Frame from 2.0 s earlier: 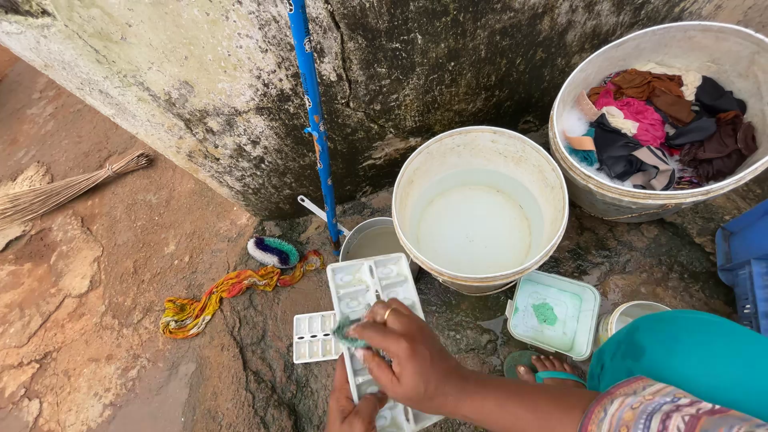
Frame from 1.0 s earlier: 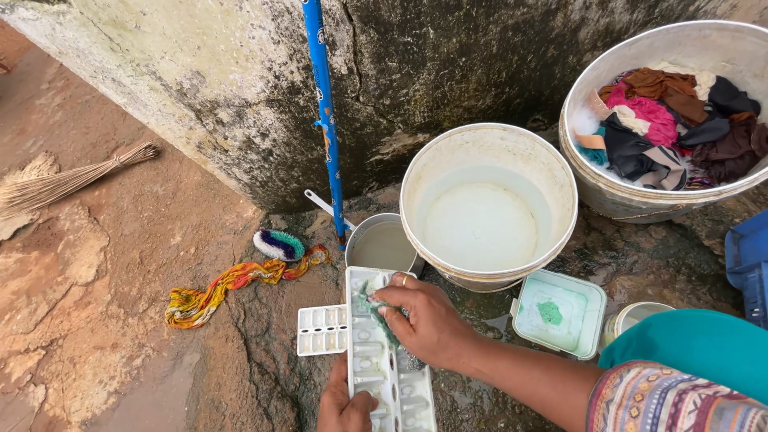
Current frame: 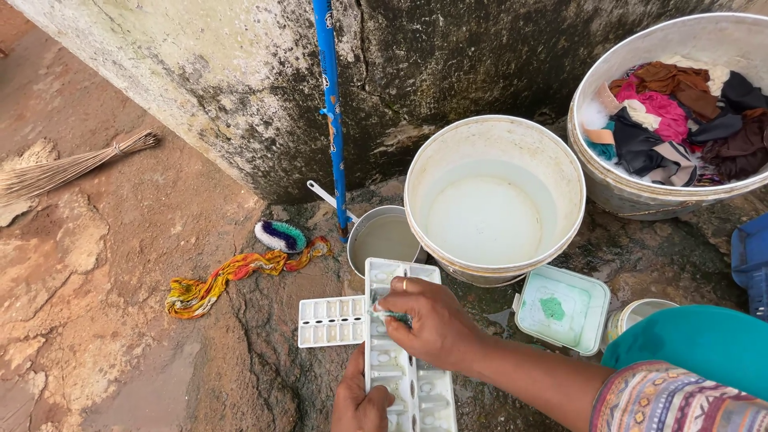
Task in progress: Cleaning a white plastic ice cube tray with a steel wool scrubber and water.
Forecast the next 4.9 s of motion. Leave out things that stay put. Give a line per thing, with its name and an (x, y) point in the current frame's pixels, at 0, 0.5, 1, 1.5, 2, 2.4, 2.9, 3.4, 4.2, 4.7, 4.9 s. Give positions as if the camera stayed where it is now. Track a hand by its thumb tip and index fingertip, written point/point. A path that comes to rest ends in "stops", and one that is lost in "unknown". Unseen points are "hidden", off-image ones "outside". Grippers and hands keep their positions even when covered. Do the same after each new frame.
large white ice cube tray: (409, 355) (406, 354) (409, 354) (406, 359) (391, 361) (385, 360) (384, 343) (368, 335) (388, 346) stops
steel wool scrubber with green pad: (391, 316) (381, 311) (394, 293) (385, 299) (372, 304) (385, 264) (369, 313) (342, 371) (367, 355) (357, 373) (371, 372)
left hand: (382, 396)/(383, 337) (378, 395)/(381, 335) (379, 397)/(385, 338) (376, 400)/(383, 342) (358, 406)/(367, 342) (348, 407)/(357, 348) (325, 350)/(349, 334) (278, 362)/(339, 334) (281, 364)/(355, 341) (281, 362)/(351, 343) (281, 361)/(359, 337)
right hand: (391, 316)/(384, 305) (390, 318)/(381, 303) (391, 296)/(390, 278) (408, 317)/(385, 314) (403, 318)/(366, 307) (413, 272)/(388, 252) (371, 313)/(372, 301) (372, 399)/(352, 389) (362, 366)/(365, 353) (376, 389)/(351, 367) (368, 392)/(365, 370)

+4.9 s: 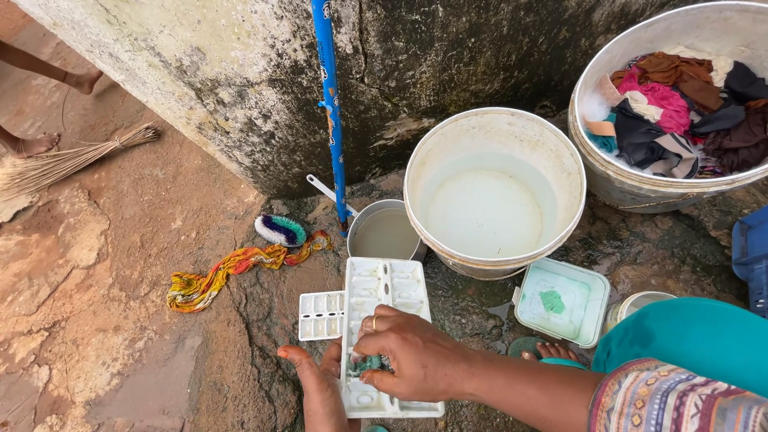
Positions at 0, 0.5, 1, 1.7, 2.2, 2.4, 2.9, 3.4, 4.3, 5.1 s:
large white ice cube tray: (390, 335) (394, 338) (384, 328) (346, 320) (348, 321) (350, 324) (348, 314) (344, 311) (353, 306) (360, 305)
steel wool scrubber with green pad: (370, 362) (364, 352) (364, 332) (376, 353) (389, 345) (385, 343) (390, 331) (391, 328) (396, 306) (404, 297)
left hand: (280, 352)/(358, 329) (296, 350)/(357, 328) (286, 345)/(352, 331) (321, 338)/(332, 330) (325, 338)/(333, 327) (325, 340)/(332, 329) (341, 342)/(334, 326) (332, 337)/(327, 320) (339, 338)/(336, 317) (345, 339)/(336, 313)
right hand: (367, 382)/(364, 361) (379, 379)/(379, 377) (363, 350)/(359, 344) (384, 382)/(375, 356) (382, 365)/(391, 352) (380, 358)/(382, 345) (387, 342)/(397, 334) (383, 350)/(395, 338) (381, 319)/(392, 319) (377, 305)/(392, 294)

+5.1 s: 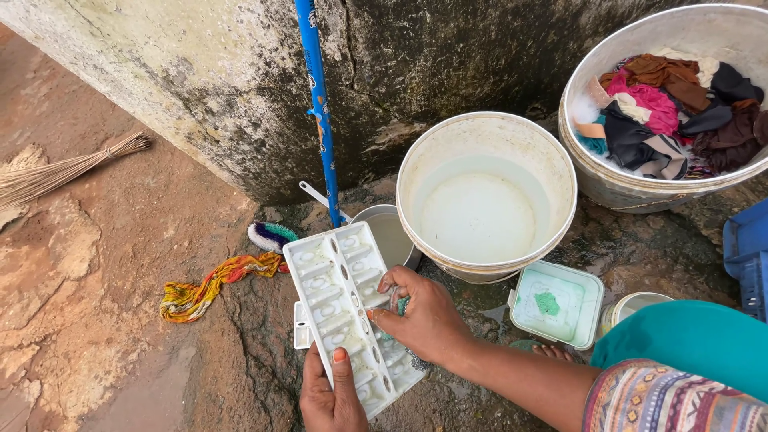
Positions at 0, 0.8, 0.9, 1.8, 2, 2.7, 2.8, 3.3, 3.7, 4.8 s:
large white ice cube tray: (354, 316) (357, 320) (358, 323) (357, 318) (349, 324) (368, 333) (353, 339) (356, 338) (379, 337) (370, 331)
steel wool scrubber with green pad: (397, 307) (397, 304) (394, 306) (391, 296) (359, 365) (360, 317) (361, 359) (355, 353) (355, 300) (360, 295)
left hand: (339, 351)/(330, 324) (337, 353)/(329, 330) (336, 354)/(331, 332) (334, 347)/(331, 326) (327, 347)/(327, 327) (337, 345)/(351, 336) (316, 352)/(337, 344) (320, 356)/(343, 344) (329, 354)/(349, 332) (314, 354)/(335, 332)
right hand: (371, 316)/(385, 305) (378, 328)/(378, 305) (377, 327)/(378, 309) (381, 282)/(386, 273) (371, 377)/(368, 367) (374, 342)/(355, 308) (390, 385)/(355, 360) (380, 377)/(355, 352) (381, 319)/(358, 288) (375, 305)/(360, 276)

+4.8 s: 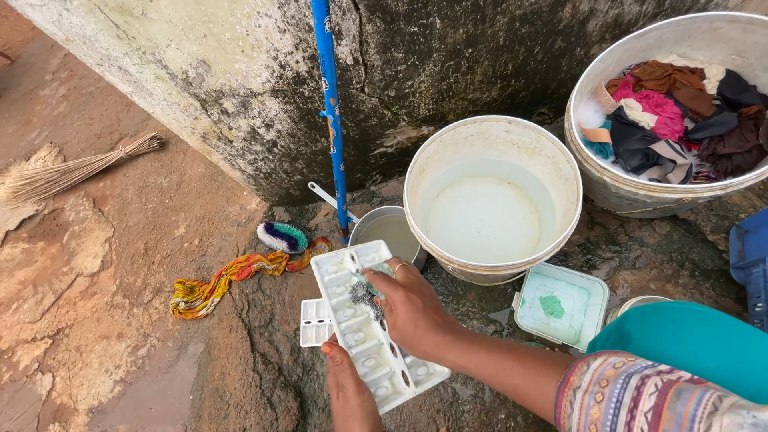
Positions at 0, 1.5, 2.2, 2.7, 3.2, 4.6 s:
large white ice cube tray: (377, 325) (407, 339) (385, 337) (313, 323) (327, 320) (365, 349)
steel wool scrubber with green pad: (367, 289) (395, 256) (399, 255) (382, 317) (394, 285) (353, 279)
left hand: (322, 346)/(342, 326) (388, 358)/(372, 332) (366, 357)/(350, 335) (292, 349)/(294, 335) (300, 343)/(310, 332) (368, 345)/(362, 312)
right hand: (382, 299)/(367, 271) (405, 264)/(397, 238) (406, 262)/(406, 241) (397, 333)/(385, 303) (393, 289)/(392, 270) (343, 288)/(343, 263)

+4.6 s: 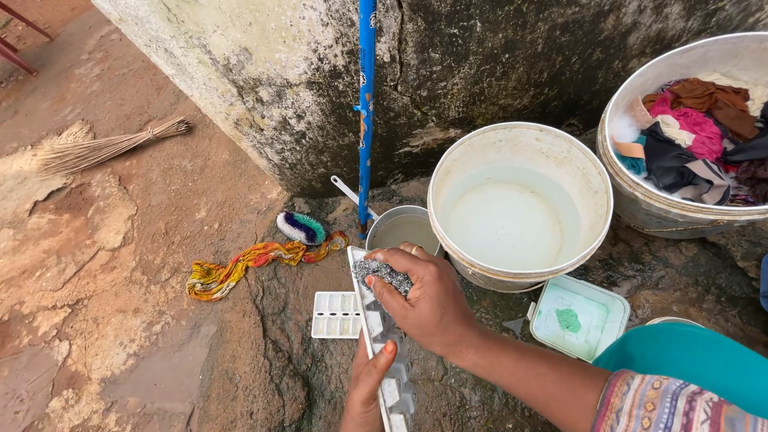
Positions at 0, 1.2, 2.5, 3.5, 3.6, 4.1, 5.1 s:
large white ice cube tray: (384, 346) (340, 348) (278, 344) (296, 348) (285, 346) (293, 338) (363, 344)
steel wool scrubber with green pad: (382, 275) (356, 388) (369, 359) (346, 410) (357, 416) (355, 408) (388, 272)
left hand: (389, 342)/(382, 309) (315, 338)/(354, 323) (224, 353)/(267, 311) (258, 356)/(303, 324) (247, 352)/(294, 322) (261, 345)/(300, 319) (367, 353)/(363, 322)
right hand: (372, 283)/(372, 258) (358, 394)/(361, 379) (359, 385)/(353, 366) (354, 424)/(347, 389) (362, 429)/(353, 394) (356, 426)/(349, 397) (393, 288)/(381, 262)

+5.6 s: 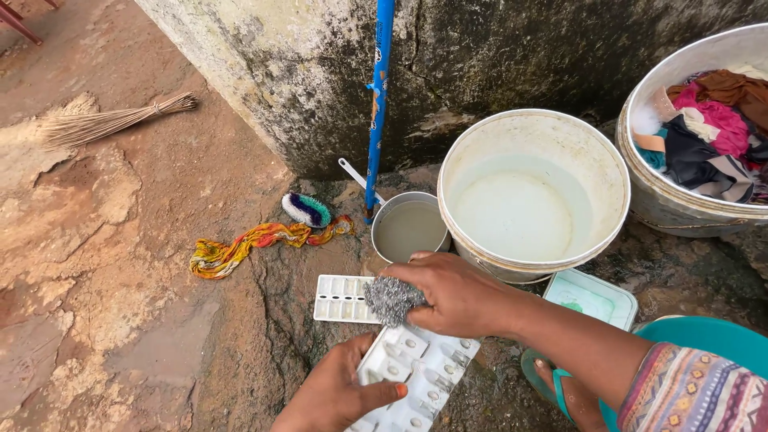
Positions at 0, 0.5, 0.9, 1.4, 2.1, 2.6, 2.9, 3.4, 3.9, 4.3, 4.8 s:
large white ice cube tray: (412, 378) (408, 356) (430, 379) (441, 389) (445, 390) (397, 388) (459, 394) (422, 368) (379, 342) (427, 362) (439, 362)
steel wool scrubber with green pad: (392, 299) (398, 295) (389, 311) (396, 323) (391, 327) (451, 312) (386, 335) (423, 308) (419, 280) (384, 313) (378, 315)
left hand: (404, 393)/(404, 357) (382, 335)/(375, 318) (412, 354)/(402, 337) (425, 364)/(413, 349) (419, 360)/(408, 345) (371, 367)/(360, 356) (433, 370)/(416, 342) (401, 351)/(391, 330) (366, 334)/(354, 319) (417, 340)/(404, 328) (419, 339)/(403, 317)
right hand: (417, 318)/(381, 275) (392, 333)/(381, 275) (390, 332)/(362, 313) (386, 347)/(379, 327) (379, 348)/(373, 322) (439, 332)/(434, 313) (373, 358)/(374, 330) (410, 326)/(408, 304) (410, 293)/(407, 271) (371, 333)/(366, 304) (364, 331)/(362, 304)

